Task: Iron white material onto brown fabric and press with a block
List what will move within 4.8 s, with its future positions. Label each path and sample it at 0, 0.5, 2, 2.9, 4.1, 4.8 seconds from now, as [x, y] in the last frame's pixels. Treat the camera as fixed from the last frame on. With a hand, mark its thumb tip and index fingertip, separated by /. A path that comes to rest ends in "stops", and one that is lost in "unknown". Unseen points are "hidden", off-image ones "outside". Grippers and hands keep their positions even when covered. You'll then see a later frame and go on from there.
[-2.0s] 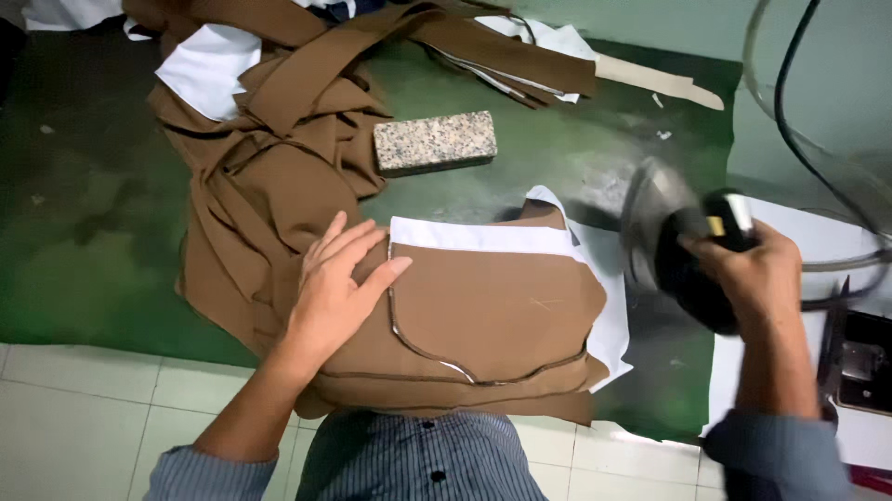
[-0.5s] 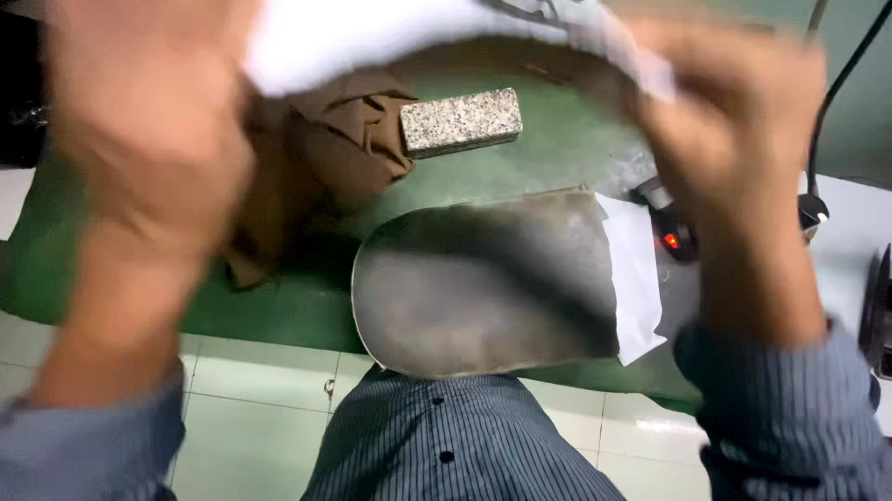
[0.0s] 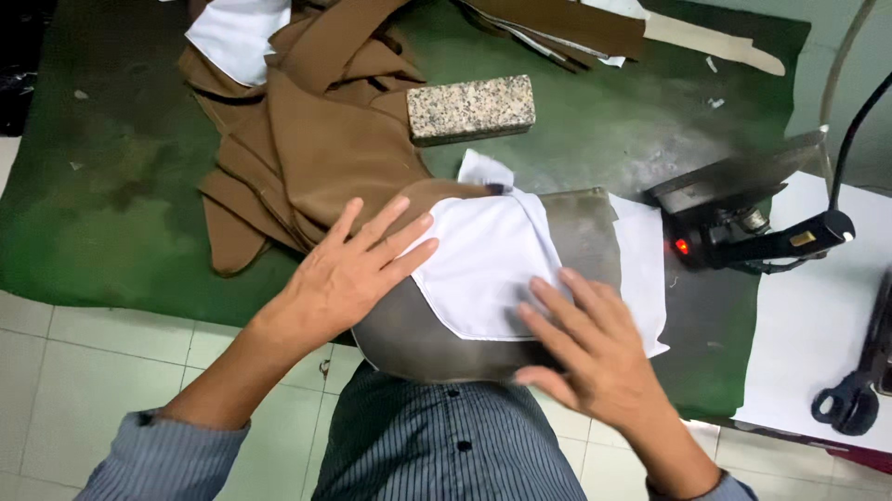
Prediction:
black steam iron: [739, 216] [739, 216] [603, 256] [251, 275] [504, 350] [354, 269]
brown garment with white pockets: [383, 195] [402, 197] [366, 198] [361, 187] [388, 188] [388, 188]
left hand: [375, 261]/[431, 243] [498, 357]/[516, 292] [416, 325]/[407, 330] [355, 228]/[359, 235] [326, 304]/[342, 327] [357, 334]/[361, 343]
right hand: [514, 378]/[524, 311] [499, 184]/[544, 193] [645, 250]/[686, 197] [405, 304]/[476, 266] [584, 420]/[566, 405] [466, 297]/[499, 273]

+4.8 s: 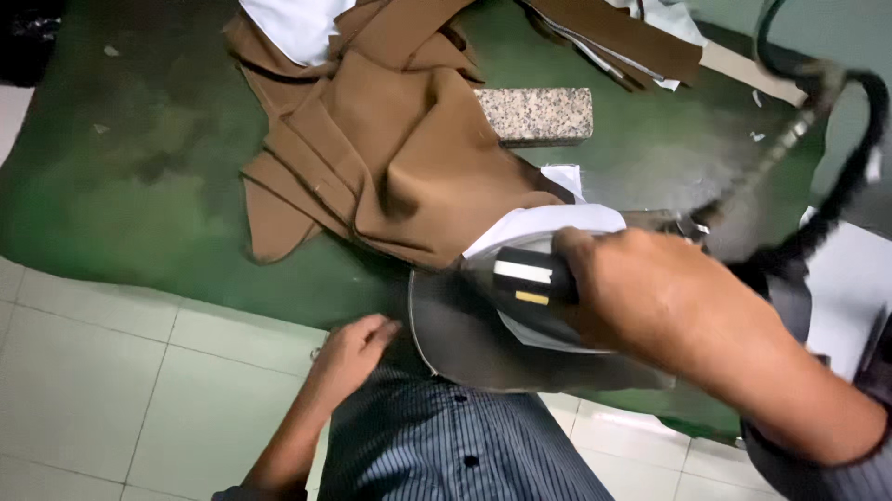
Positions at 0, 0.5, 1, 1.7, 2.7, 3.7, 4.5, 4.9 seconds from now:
black steam iron: [585, 289] [525, 302] [579, 350] [606, 355] [698, 321] [786, 238] [771, 253] [771, 253]
speckled granite block: [532, 116] [532, 116] [532, 116] [546, 107] [543, 306] [622, 301] [568, 123] [572, 118]
grey rounded pressing pad: [523, 327] [523, 327] [523, 327] [523, 327] [523, 327] [523, 327] [523, 327] [551, 296]
left hand: [397, 328]/[396, 337] [381, 349]/[386, 341] [385, 314]/[396, 321] [523, 128]/[521, 96] [522, 356]/[600, 286] [648, 352]/[691, 287] [578, 153]/[619, 111] [458, 166]/[500, 163]
right hand: [555, 307]/[587, 285] [466, 324]/[469, 321] [549, 396]/[530, 376] [593, 407]/[575, 383] [696, 324]/[725, 310] [784, 236]/[811, 251] [719, 386]/[753, 390] [639, 312]/[656, 305]

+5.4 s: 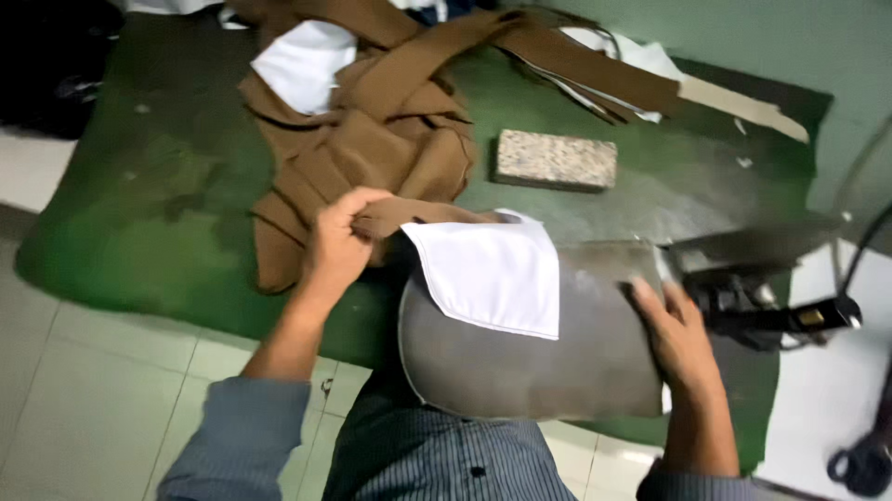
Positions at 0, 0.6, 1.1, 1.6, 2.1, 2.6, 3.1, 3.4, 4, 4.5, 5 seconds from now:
black steam iron: [760, 285] [760, 285] [760, 285] [760, 285] [760, 285] [760, 285] [760, 285] [760, 275] [674, 413] [596, 322] [579, 333]
brown garment with white pockets: [397, 209] [398, 266] [466, 336] [465, 334] [432, 327] [448, 296] [436, 279] [436, 279] [436, 279] [428, 296] [423, 304]
grey rounded pressing pad: [537, 331] [548, 342] [611, 312] stops
left hand: [376, 226]/[397, 198] [374, 292]/[417, 249] [505, 460]/[523, 440] [492, 289]/[459, 254] [413, 253]/[380, 274] [507, 203]/[489, 171] [539, 325]/[544, 289] [556, 391]/[568, 374] [510, 300]/[538, 280] [441, 248]/[432, 237] [428, 248]/[423, 251]
right hand: [639, 282]/[654, 276] [566, 298]/[592, 268] [696, 389]/[718, 383] [694, 373]/[697, 375] [647, 382]/[635, 388] [614, 345]/[648, 330] [746, 338]/[815, 328] [759, 287]/[775, 299] [630, 469]/[680, 426] [537, 301]/[607, 302] [515, 352]/[552, 324]

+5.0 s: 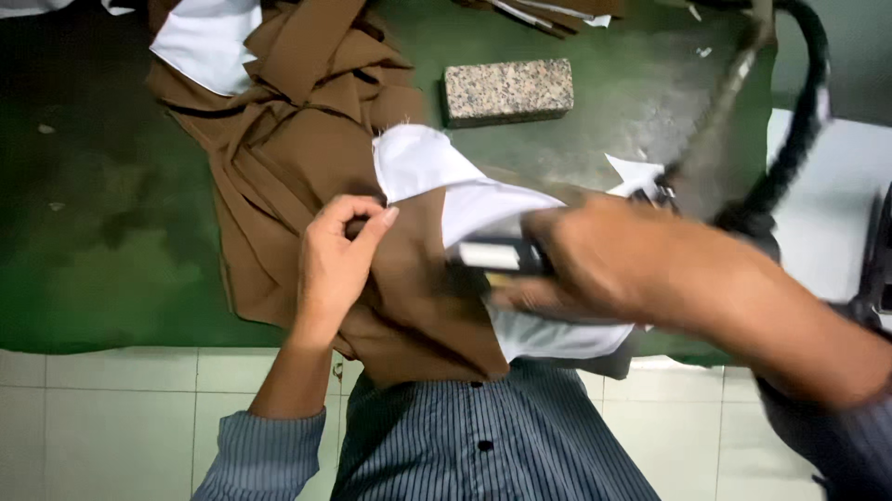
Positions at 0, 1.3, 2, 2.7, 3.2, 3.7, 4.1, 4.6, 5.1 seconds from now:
black steam iron: [557, 264] [607, 216] [732, 225] [750, 197] stops
brown garment with white pockets: [397, 271] [412, 253] [405, 258] [462, 302] [291, 218] [330, 217] [315, 236] [213, 202] [388, 203]
left hand: [387, 211]/[384, 217] [363, 210]/[365, 225] [362, 198]/[357, 227] [310, 56]/[370, 189] outside [301, 237]/[181, 80] [222, 181]/[221, 112] outside [410, 411]/[403, 415]
right hand: [494, 299]/[529, 262] [547, 214]/[616, 190] [748, 211]/[769, 208] [764, 186]/outside [383, 172]/[399, 159] [335, 117]/[350, 122] [332, 205]/[340, 184] [373, 71]/[367, 67] [593, 142]/[560, 133]

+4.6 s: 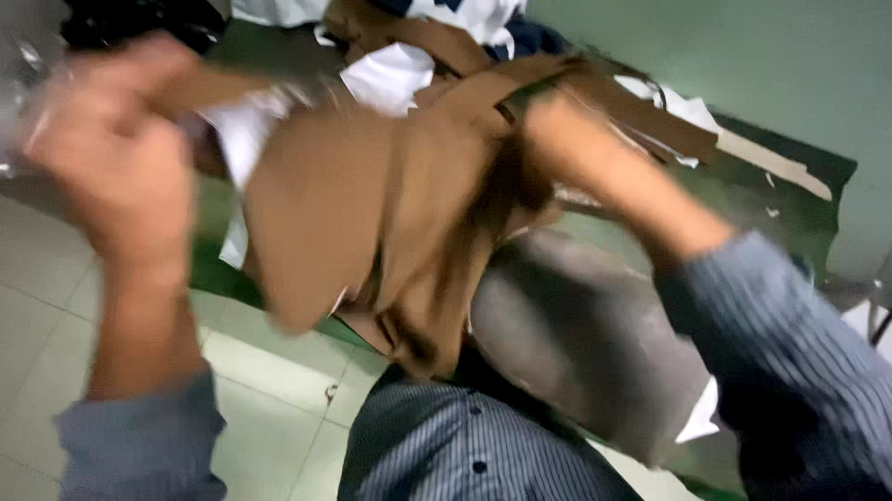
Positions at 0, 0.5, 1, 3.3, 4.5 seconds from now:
brown garment with white pockets: [383, 202] [491, 248] [555, 313] [689, 241] [539, 297]
left hand: [166, 144]/[210, 92] [462, 430]/[453, 431] outside [453, 168]/[447, 90] [498, 277]/[480, 258]
right hand: [528, 149]/[524, 145] [672, 256]/[646, 240] [758, 348]/[748, 305] outside [646, 346]/[677, 319]

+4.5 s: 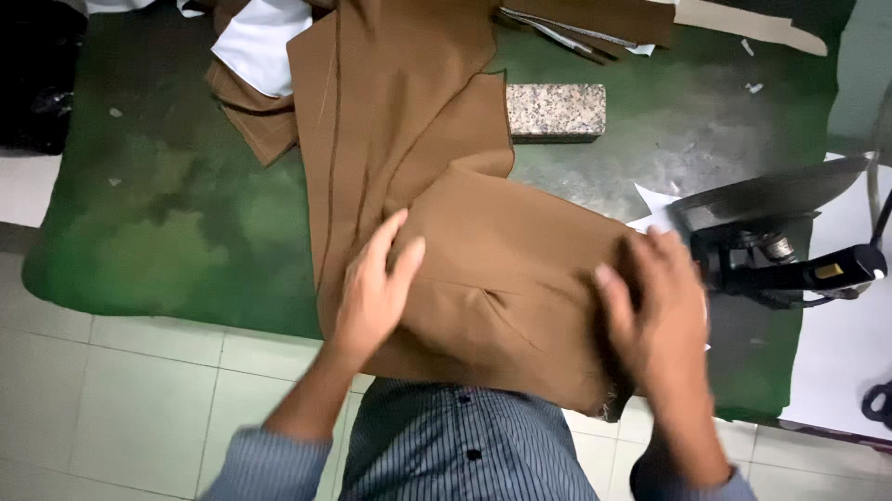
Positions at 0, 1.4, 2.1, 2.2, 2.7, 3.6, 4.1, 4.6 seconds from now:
brown garment with white pockets: [467, 250] [321, 146] [477, 255] [485, 253] [498, 248] [496, 241] [488, 247] [488, 247]
white cloth scrap: [655, 216] [655, 216] [655, 216] [655, 216] [655, 216] [655, 216] [655, 216] [712, 332]
left hand: [412, 240]/[400, 220] [138, 212]/[136, 172] [583, 407]/[570, 412] [614, 408]/[601, 415] [554, 339]/[581, 289] [458, 291]/[467, 224] [523, 316]/[547, 263] [445, 288]/[443, 224]
right hand: [594, 278]/[625, 241] outside [694, 211]/[685, 215] [714, 204]/[707, 215] [677, 285]/[685, 284] [649, 363]/[646, 394] [641, 348]/[666, 309] [730, 367]/[753, 348]

